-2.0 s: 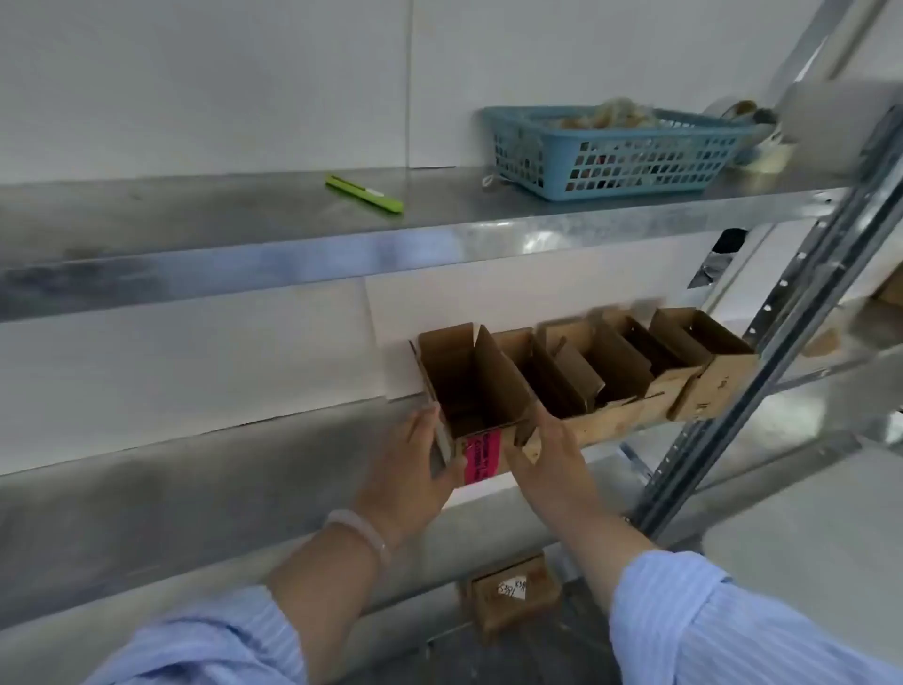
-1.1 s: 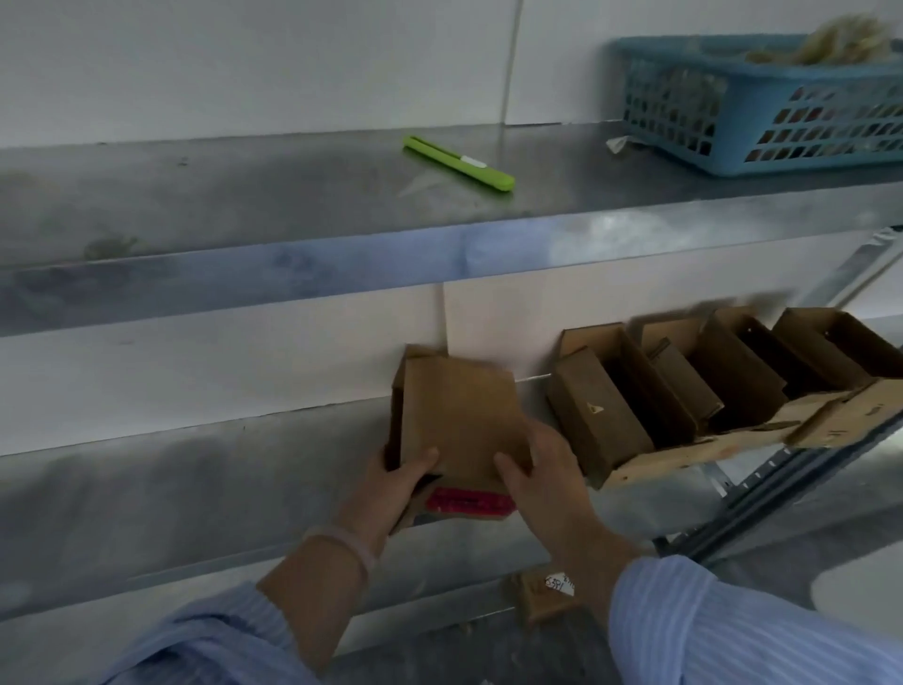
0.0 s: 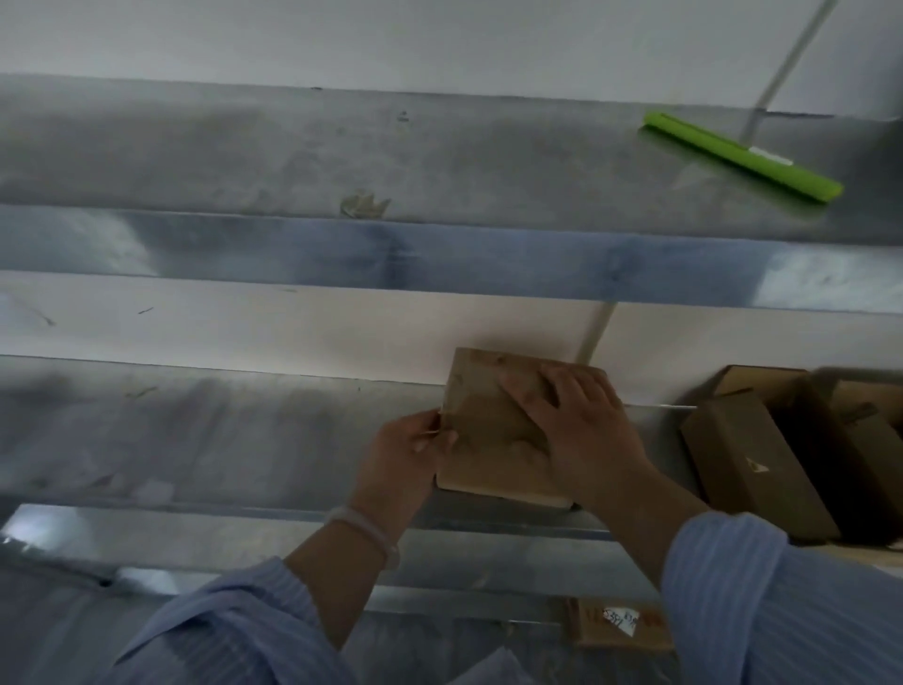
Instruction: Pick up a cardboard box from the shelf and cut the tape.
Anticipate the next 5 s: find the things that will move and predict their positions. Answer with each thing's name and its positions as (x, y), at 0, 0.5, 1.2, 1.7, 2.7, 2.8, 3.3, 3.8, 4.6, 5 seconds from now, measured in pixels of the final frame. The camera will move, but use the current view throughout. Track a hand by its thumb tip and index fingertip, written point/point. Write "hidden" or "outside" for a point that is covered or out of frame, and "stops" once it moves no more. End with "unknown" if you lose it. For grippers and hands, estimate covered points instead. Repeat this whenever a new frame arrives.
cardboard box with pink tape and shipping label: (516, 428) (520, 433) (525, 465) (527, 467) (540, 471) (540, 472) (537, 472) stops
small strip of clear tape: hidden hidden hidden hidden hidden hidden hidden (633, 446) (623, 415) (611, 425)
left hand: (451, 430)/(461, 428) (469, 424)/(467, 423) (456, 459)/(448, 451) (488, 423)/(466, 388) (566, 442)/(548, 396) (564, 443)/(547, 397) (560, 440)/(547, 397) (562, 443)/(547, 398) (552, 449)/(538, 414) (553, 447)/(540, 412)
right hand: (517, 442)/(513, 376) (528, 451)/(529, 387) (515, 469)/(519, 416) (520, 469)/(521, 421) (604, 478)/(609, 456) (606, 480)/(611, 460) (605, 479)/(616, 489) (648, 450)/(644, 450) (631, 411)/(637, 413) (610, 441)/(605, 418)

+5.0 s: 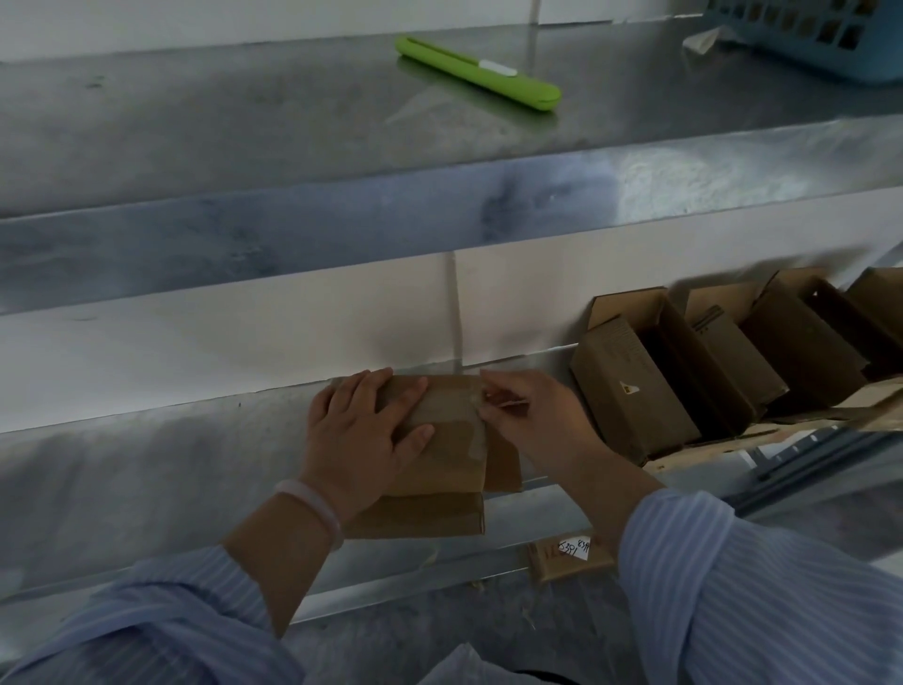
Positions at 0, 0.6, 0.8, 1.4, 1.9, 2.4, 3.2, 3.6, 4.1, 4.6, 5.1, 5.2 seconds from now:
cardboard box with pink tape and shipping label: (413, 453) (415, 452) (415, 453) (419, 452) (418, 452) (419, 453) (418, 452) (422, 451) (416, 458) (391, 462) stops
small strip of clear tape: (481, 384) (481, 379) (482, 377) (489, 382) (474, 379) (479, 383) (476, 386) (497, 364) (487, 354) (457, 360) (423, 368) (423, 368)
left hand: (425, 421)/(416, 387) (425, 421)/(417, 385) (425, 421)/(416, 386) (424, 419)/(415, 384) (424, 418)/(415, 383) (425, 416)/(415, 381) (427, 417)/(415, 381) (428, 419)/(405, 372) (409, 422)/(395, 373) (362, 442)/(324, 391) (315, 470)/(318, 467) (315, 471)/(314, 473)
right hand: (480, 401)/(475, 379) (507, 363)/(506, 364) (489, 381)/(485, 366) (499, 376)/(502, 372) (475, 381)/(467, 371) (479, 378)/(477, 374) (483, 390)/(473, 389) (505, 368)/(503, 364) (481, 361)/(488, 348) (355, 429)/(367, 400) (364, 434)/(371, 401) (365, 434)/(371, 400)

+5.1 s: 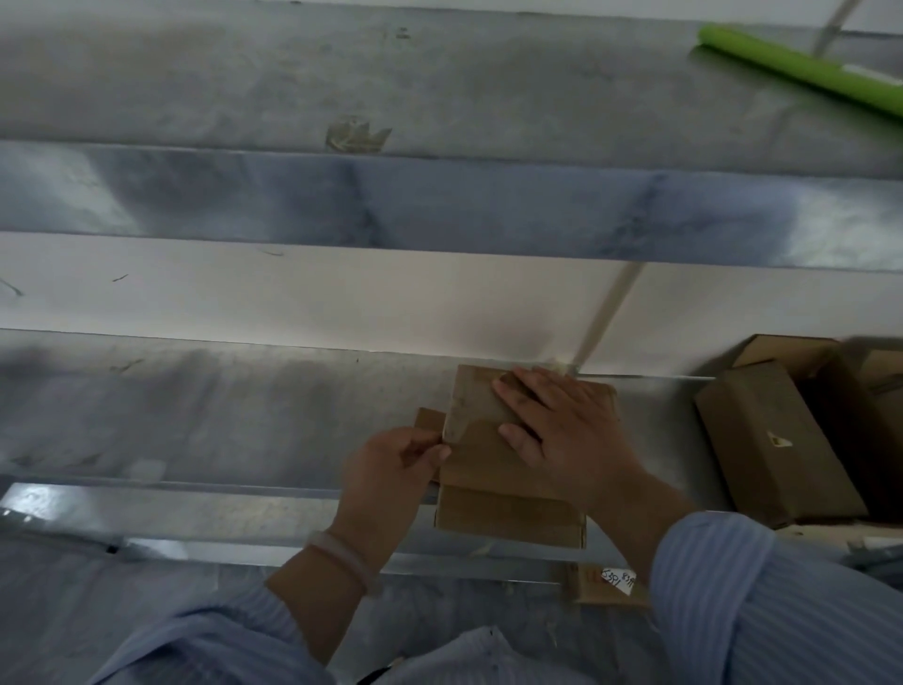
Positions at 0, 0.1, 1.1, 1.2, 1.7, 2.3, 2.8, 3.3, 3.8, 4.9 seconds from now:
crumpled strip of clear tape: hidden hidden hidden hidden (446, 429) (446, 410) (463, 423) (461, 393) (449, 405) (458, 371)
left hand: (448, 444)/(453, 442) (448, 445)/(446, 446) (439, 455)/(442, 453) (437, 451)/(435, 462) (445, 428)/(430, 412) (425, 383)/(434, 391) (463, 423)/(462, 424) (457, 382)/(449, 391) (446, 413)/(459, 389) (463, 367)/(468, 343)
right hand: (504, 421)/(504, 389) (505, 422)/(505, 389) (505, 423)/(506, 386) (505, 422)/(505, 387) (506, 425)/(505, 391) (503, 438)/(497, 397) (502, 437)/(495, 398) (502, 437)/(496, 399) (506, 434)/(493, 386) (501, 443)/(507, 400)

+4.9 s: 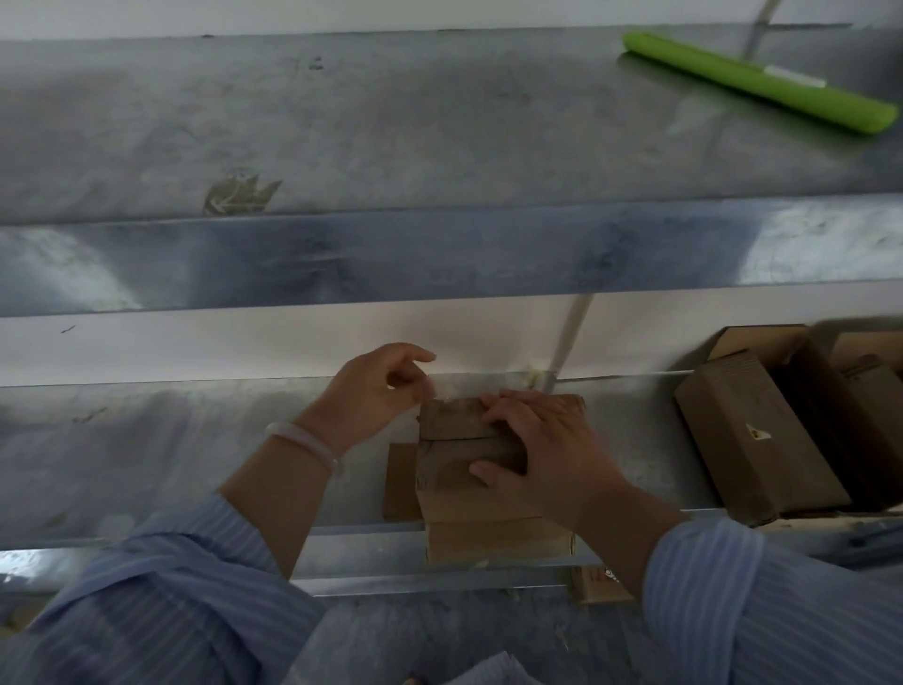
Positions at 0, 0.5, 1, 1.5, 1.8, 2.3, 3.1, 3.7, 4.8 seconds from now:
cardboard box with pink tape and shipping label: (498, 477) (497, 477) (497, 478) (495, 479) (498, 481) (501, 483) (503, 482) (509, 479) (518, 477)
crumpled strip of clear tape: (427, 394) (439, 402) (451, 384) (482, 391) (483, 431) (508, 414) (555, 419) (589, 423) (599, 438)
left hand: (432, 390)/(436, 364) (413, 390)/(427, 393) (440, 368)/(455, 373) (471, 372)/(481, 363) (489, 405)/(479, 394) (476, 424)/(508, 401) (512, 449)/(495, 410) (511, 451)/(500, 400) (515, 454)/(501, 410)
right hand: (475, 468)/(480, 420) (472, 468)/(478, 417) (473, 468)/(481, 420) (500, 413)/(490, 408) (486, 421)/(490, 429) (514, 413)/(522, 415) (505, 428)/(505, 427) (602, 412)/(615, 420) (610, 429)/(603, 417)

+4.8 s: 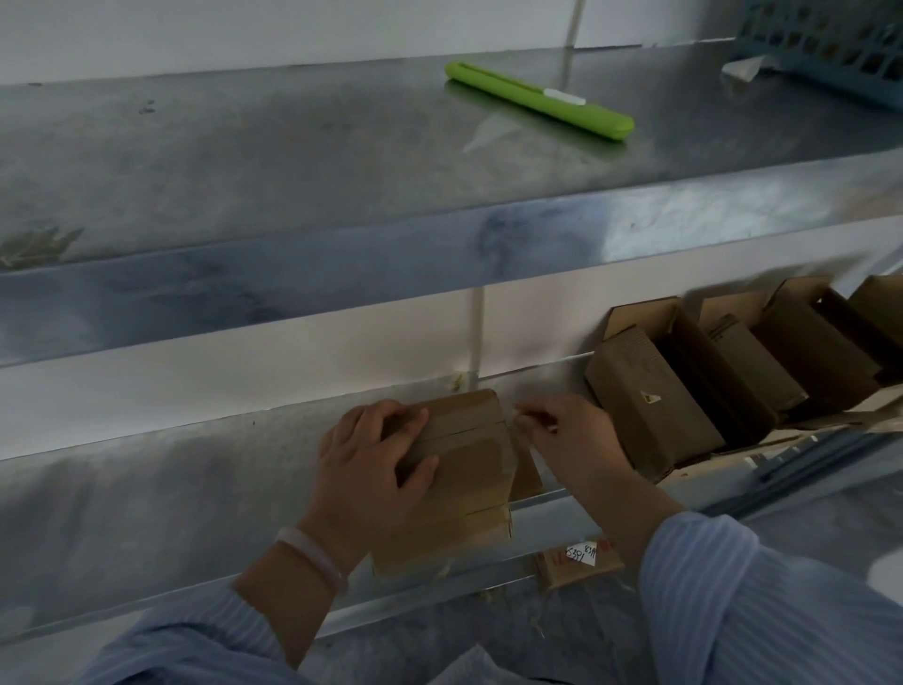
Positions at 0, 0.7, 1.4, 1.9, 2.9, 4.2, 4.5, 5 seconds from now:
cardboard box with pink tape and shipping label: (440, 477) (434, 472) (418, 471) (417, 468) (342, 506) (323, 521) (323, 542) (64, 636)
crumpled strip of clear tape: (516, 427) (570, 389) stops
left hand: (432, 456)/(418, 416) (378, 439)/(366, 403) (372, 477)/(350, 418) (381, 469)/(338, 414) (241, 585)/(279, 501) (268, 534)/(237, 482) (244, 584)/(197, 576) outside
right hand: (520, 416)/(513, 406) (530, 402)/(521, 389) (468, 452)/(464, 405) (452, 448)/(469, 390) (400, 484)/(399, 443) (388, 499)/(416, 445) (386, 517)/(413, 492) (171, 573)/(204, 540)

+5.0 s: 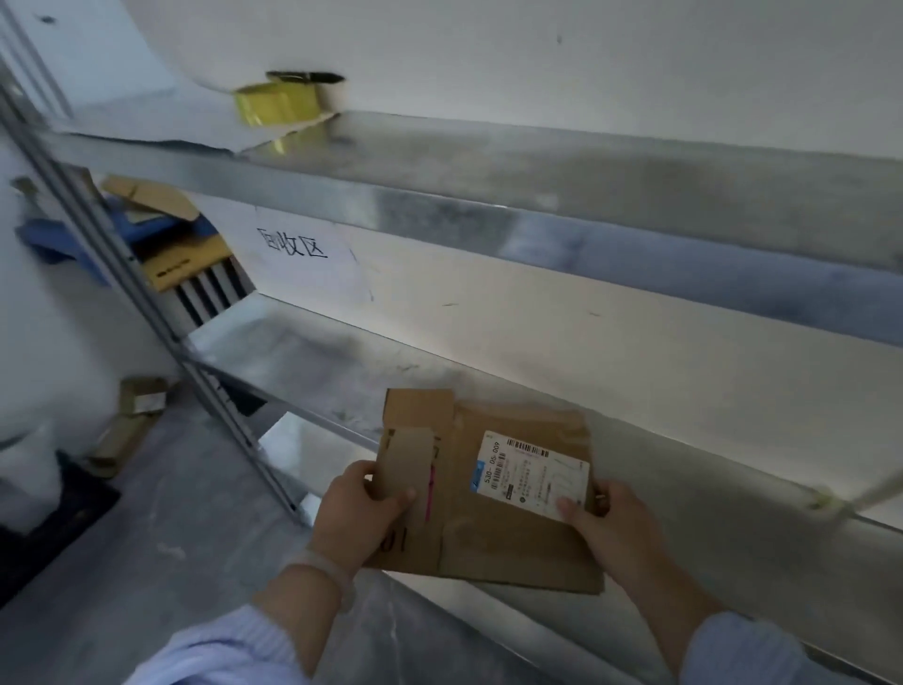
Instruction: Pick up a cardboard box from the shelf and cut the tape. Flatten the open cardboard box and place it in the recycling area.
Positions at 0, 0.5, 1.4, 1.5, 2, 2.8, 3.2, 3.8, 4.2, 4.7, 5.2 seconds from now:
cardboard box with pink tape and shipping label: (484, 490) (299, 416) (273, 341) (273, 338) (245, 319) hidden hidden hidden hidden hidden hidden
left hand: (414, 487)/(383, 466) (234, 410)/(218, 394) (233, 325)/(224, 313) (238, 322)/(229, 308) (284, 328)/(303, 301) outside outside outside outside outside outside
right hand: (556, 498)/(578, 491) (354, 423)/(377, 419) (304, 347)/(317, 349) (302, 345)/(315, 349) (303, 351)/(344, 333) outside outside outside outside outside outside

